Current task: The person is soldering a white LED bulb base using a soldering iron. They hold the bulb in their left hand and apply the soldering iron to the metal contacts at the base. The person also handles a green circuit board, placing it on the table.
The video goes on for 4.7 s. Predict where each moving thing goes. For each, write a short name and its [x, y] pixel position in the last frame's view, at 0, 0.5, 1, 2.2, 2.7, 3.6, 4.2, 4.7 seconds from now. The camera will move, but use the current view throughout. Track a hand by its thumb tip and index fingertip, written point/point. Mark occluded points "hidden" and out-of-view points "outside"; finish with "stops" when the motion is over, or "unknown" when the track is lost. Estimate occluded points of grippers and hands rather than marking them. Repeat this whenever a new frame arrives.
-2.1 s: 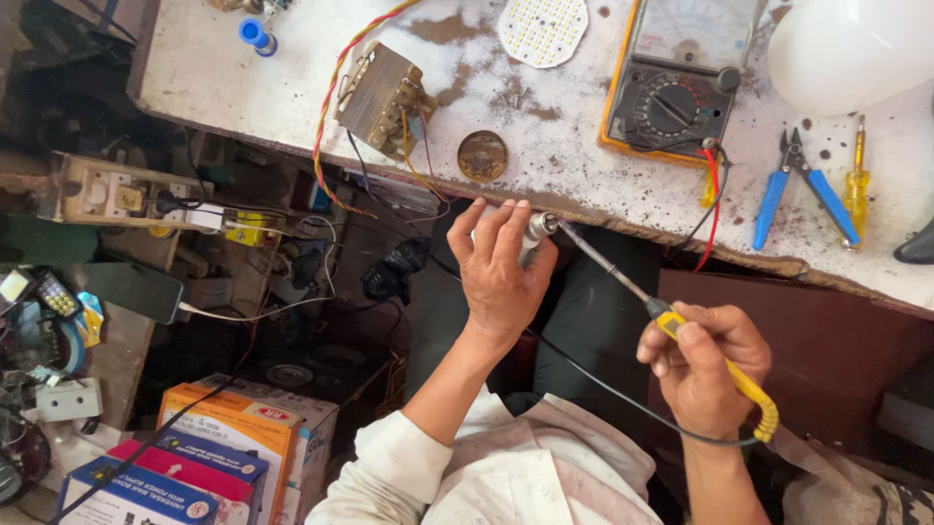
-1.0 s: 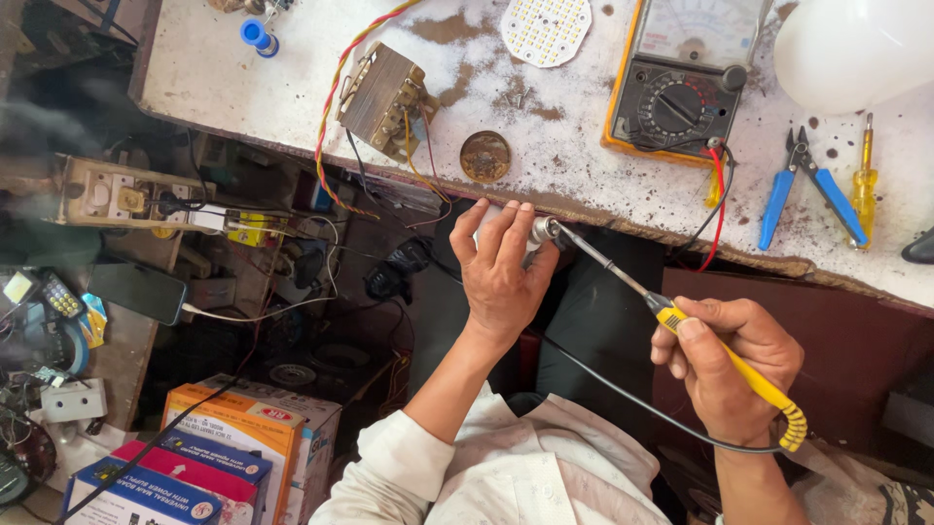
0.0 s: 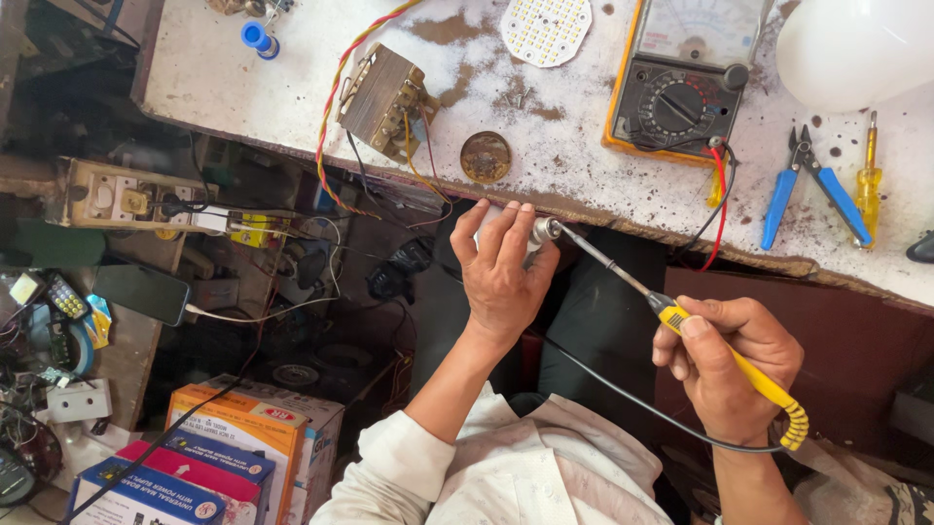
yellow-handled soldering iron: [671, 315] [669, 316] [668, 318] [680, 273] [646, 264] [667, 323] [666, 317] [657, 317]
right hand: [692, 319]/[688, 309] [692, 323]/[685, 311] [690, 321]/[683, 313] [709, 285]/[691, 268] [665, 268]/[661, 257] [691, 331]/[685, 331] [694, 320]/[683, 315] [679, 327]/[669, 314]

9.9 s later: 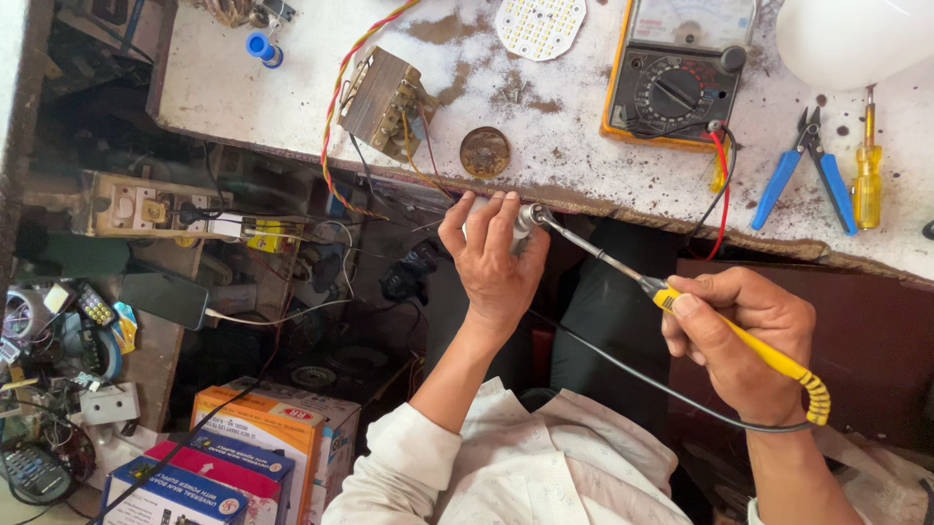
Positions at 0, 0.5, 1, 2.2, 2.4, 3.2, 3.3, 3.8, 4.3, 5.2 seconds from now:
yellow-handled soldering iron: [665, 296] [663, 296] [659, 300] [651, 306] [641, 314] [635, 313] [630, 317] [613, 314] [675, 267] [657, 293]
right hand: [686, 300]/[675, 289] [682, 301]/[671, 290] [677, 309]/[669, 293] [665, 318]/[662, 301] [655, 326]/[655, 309] [647, 321]/[653, 307] [640, 327]/[648, 311] [614, 330]/[623, 313] [702, 273]/[680, 256] [682, 300]/[671, 288]

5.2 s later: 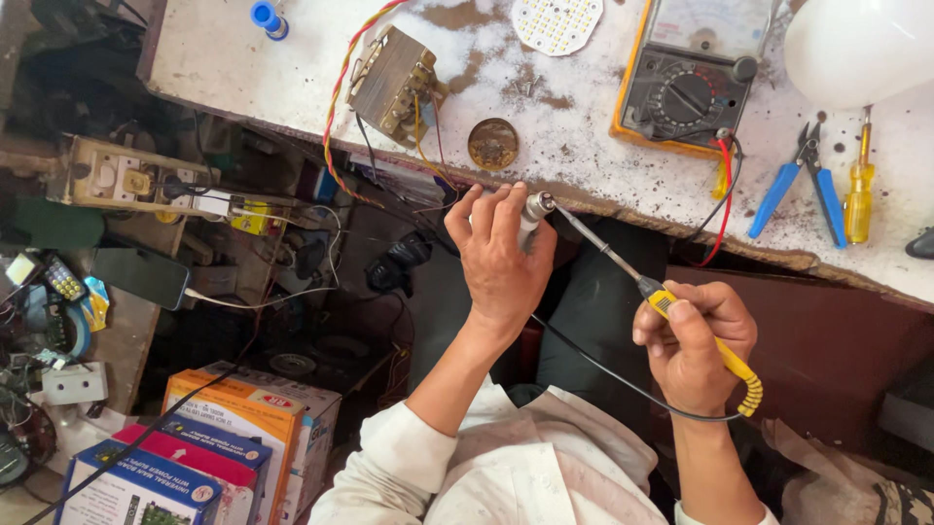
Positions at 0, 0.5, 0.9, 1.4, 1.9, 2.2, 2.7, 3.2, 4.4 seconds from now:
white LED bulb base with metal cap: [522, 217] [521, 218] [521, 218] [521, 218] [520, 217] [521, 217] [528, 214] [537, 199] [522, 218]
yellow-handled soldering iron: [658, 298] [667, 300] [671, 296] [671, 296] [671, 295] [671, 294] [667, 300] [670, 275] [659, 312]
left hand: [538, 222]/[522, 184] [538, 224]/[522, 187] [537, 224]/[525, 187] [538, 224]/[525, 188] [537, 225]/[524, 188] [538, 224]/[525, 188] [543, 223]/[528, 183] [546, 226]/[534, 201] [540, 223]/[525, 187]
right hand: [682, 306]/[672, 294] [687, 306]/[684, 294] [693, 304]/[687, 287] [692, 305]/[684, 289] [693, 305]/[683, 287] [695, 302]/[683, 287] [690, 307]/[681, 297] [696, 282]/[681, 279] [677, 322]/[676, 310]

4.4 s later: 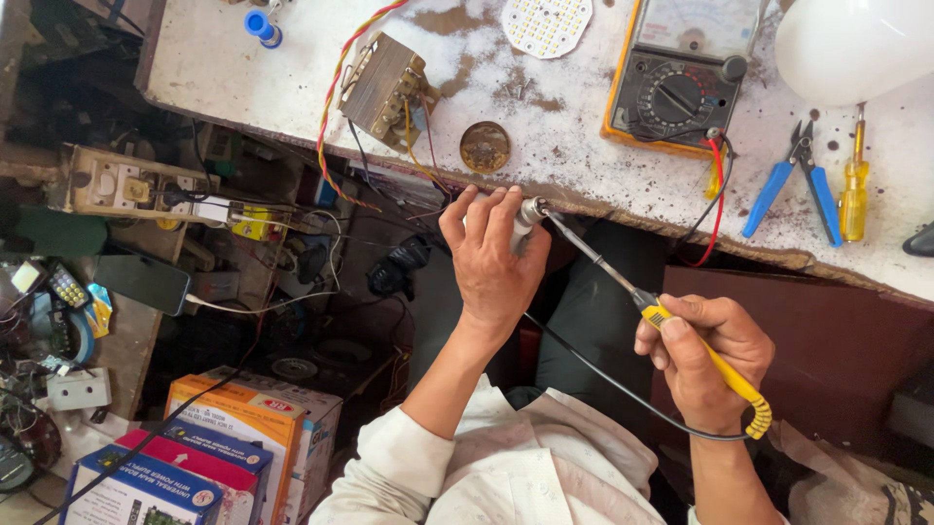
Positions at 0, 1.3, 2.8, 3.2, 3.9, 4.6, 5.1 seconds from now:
yellow-handled soldering iron: [652, 311] [654, 308] [620, 325] [660, 268] [642, 304] [672, 290] [671, 294]
right hand: [671, 320]/[670, 308] [672, 315]/[663, 305] [625, 337]/[634, 319] [691, 281]/[676, 267] [652, 317]/[656, 303] [685, 301]/[685, 299] [685, 300]/[687, 291]

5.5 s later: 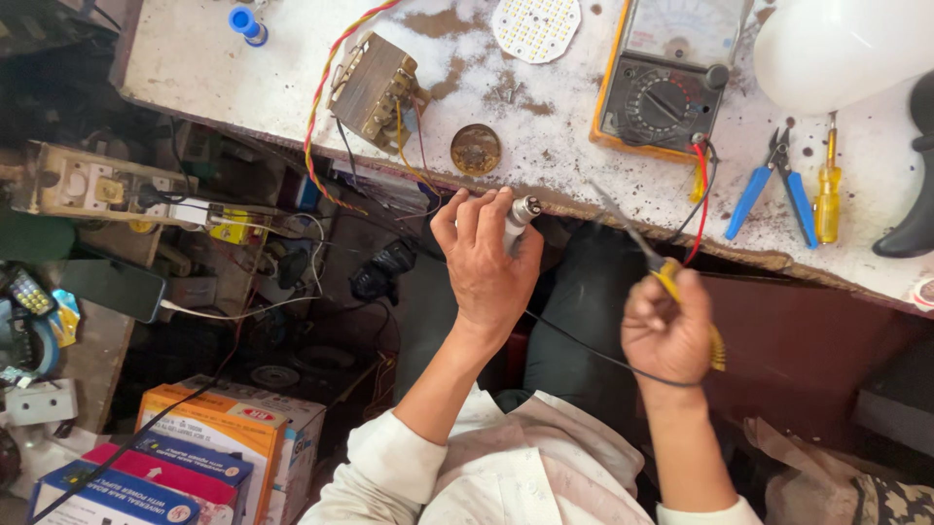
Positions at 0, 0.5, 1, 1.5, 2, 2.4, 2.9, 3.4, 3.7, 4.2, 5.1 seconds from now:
yellow-handled soldering iron: [664, 273] [651, 308] stops
right hand: [693, 272]/[669, 271] [671, 313]/[666, 305] stops

